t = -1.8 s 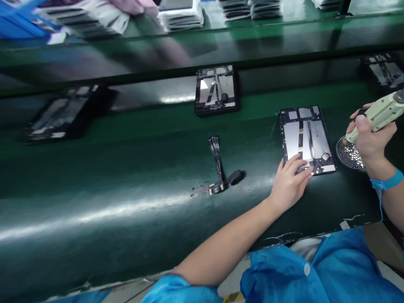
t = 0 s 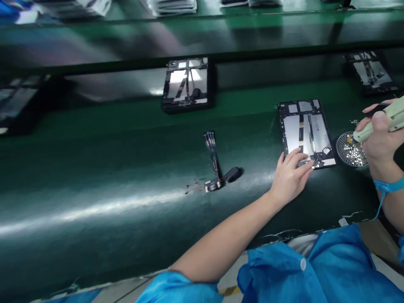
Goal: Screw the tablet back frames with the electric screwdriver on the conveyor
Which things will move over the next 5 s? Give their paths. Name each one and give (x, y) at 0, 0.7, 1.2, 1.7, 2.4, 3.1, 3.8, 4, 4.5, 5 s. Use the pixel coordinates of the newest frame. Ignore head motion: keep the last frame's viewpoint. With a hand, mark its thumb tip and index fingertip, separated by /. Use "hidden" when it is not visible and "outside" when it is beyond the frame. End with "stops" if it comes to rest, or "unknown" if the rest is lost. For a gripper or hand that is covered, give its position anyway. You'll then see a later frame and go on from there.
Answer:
pale green electric screwdriver: (388, 119) (387, 117) (366, 141) (345, 144) (350, 148) outside (402, 131) (399, 130) outside outside
open black tablet frame: (306, 135) (307, 135) (307, 134) (304, 133) (307, 137) (252, 85) stops
open black tablet frame: (371, 72) (371, 72) (371, 72) (371, 72) (371, 72) (371, 72) outside (397, 44) (394, 42) (336, 167)
left hand: (309, 169)/(313, 164) (309, 169)/(313, 164) (312, 171)/(313, 160) (314, 173)/(315, 160) (312, 168)/(312, 160) (320, 94)/(310, 94) (322, 104)/(315, 91) (320, 94)/(310, 92) (306, 76)/(301, 74) (279, 166)/(270, 152)
right hand: (373, 112)/(380, 106) (364, 116)/(371, 110) (360, 132)/(370, 119) (319, 151)/(324, 137) (342, 144)/(350, 129) (380, 127)/(387, 121) (375, 129)/(381, 122) (373, 129)/(379, 123) (380, 127)/(382, 124) (393, 122)/(394, 119)

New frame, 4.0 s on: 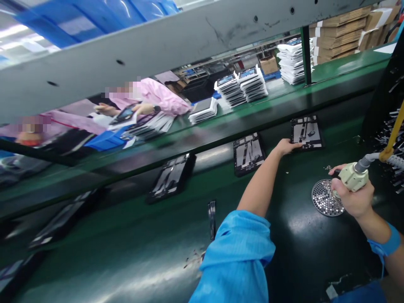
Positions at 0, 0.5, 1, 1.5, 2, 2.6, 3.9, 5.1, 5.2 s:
pale green electric screwdriver: (352, 178) (359, 176) (358, 174) (342, 173) (343, 171) (344, 172) (343, 173) (337, 170) (336, 170)
open black tablet frame: (306, 133) (297, 138) (275, 239) (263, 280) (283, 243) (286, 240) (286, 231) (273, 208) (271, 208)
left hand: (301, 145)/(294, 145) (284, 138)/(282, 136) (266, 227)/(262, 212) (294, 235)/(299, 229) (304, 267)/(310, 256) (305, 271)/(311, 257) (301, 263)/(308, 251) (296, 236)/(301, 232) (296, 234)/(301, 229)
right hand: (331, 180)/(334, 174) (336, 177)/(339, 174) (340, 173)/(343, 170) (323, 174)/(326, 169) (323, 176)/(326, 170) (323, 178)/(325, 172) (323, 178)/(325, 172) (323, 173)/(324, 166) (322, 173)/(324, 167)

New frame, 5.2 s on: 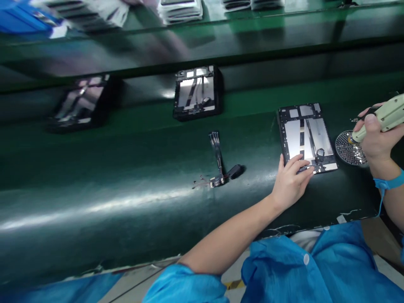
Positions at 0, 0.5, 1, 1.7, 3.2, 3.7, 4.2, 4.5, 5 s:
pale green electric screwdriver: (388, 114) (386, 116) (367, 137) (345, 148) (378, 119) (377, 118) (344, 145) stops
open black tablet frame: (307, 140) (307, 136) (308, 133) stops
left hand: (310, 174)/(314, 171) (311, 170)/(313, 167) (314, 166)/(316, 163) stops
right hand: (365, 117)/(369, 111) (366, 115)/(369, 113) (376, 122)/(383, 108) (331, 144)/(336, 132) (360, 114)/(367, 108) (357, 114)/(365, 109) (325, 150)/(330, 134) (321, 152)/(326, 135) (324, 150)/(328, 134)

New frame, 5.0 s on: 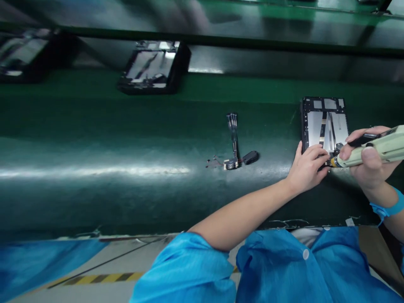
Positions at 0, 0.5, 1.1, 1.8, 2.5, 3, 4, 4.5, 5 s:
pale green electric screwdriver: (381, 149) (391, 147) outside outside outside outside (379, 145) (370, 147) (393, 144)
open black tablet frame: (326, 130) (329, 132) (341, 133) (372, 133) (389, 133) (357, 130) (330, 131) (324, 131) (334, 128)
left hand: (327, 168)/(330, 161) (330, 177)/(329, 175) (324, 178)/(322, 178) (347, 169)/(347, 170) (340, 146)/(340, 146) (316, 144)/(317, 145) (319, 142)/(319, 145) (319, 142)/(320, 145) (329, 163)/(327, 155)
right hand: (358, 150)/(366, 135) (382, 141)/(390, 129) outside outside (403, 125)/(402, 123) (386, 128)/(389, 125) (350, 147)/(358, 133) (346, 148)/(354, 134) (367, 142)/(374, 128)

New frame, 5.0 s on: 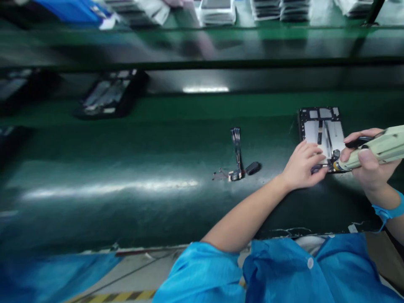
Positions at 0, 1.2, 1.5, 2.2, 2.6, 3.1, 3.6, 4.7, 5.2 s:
open black tablet frame: (323, 139) (303, 88) stops
left hand: (328, 169)/(326, 160) (317, 149)/(317, 143) (318, 150)/(317, 144) (320, 151)/(321, 147) stops
right hand: (357, 148)/(363, 135) (394, 127)/(401, 119) outside (356, 170)/(373, 148) (356, 172)/(373, 149) (358, 172)/(375, 149) (361, 173)/(372, 151) (361, 178)/(373, 151) (356, 168)/(378, 148)

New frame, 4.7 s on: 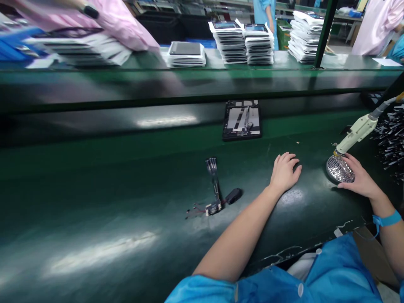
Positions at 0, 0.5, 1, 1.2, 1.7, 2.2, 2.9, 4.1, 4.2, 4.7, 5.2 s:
round perforated screw tray: (340, 170) (339, 164) (338, 165) (339, 164) (338, 165) (339, 165) (339, 166) (338, 164) (338, 165) (329, 176) (327, 175)
right hand: (337, 183)/(341, 158) (331, 175)/(344, 155) (332, 174)/(344, 155) (332, 174)/(344, 155) (333, 176)/(342, 155) (334, 177)/(343, 154) (337, 171)/(340, 158) (334, 173)/(342, 154) (332, 178)/(342, 154) (329, 198)/(328, 162) (334, 183)/(330, 166)

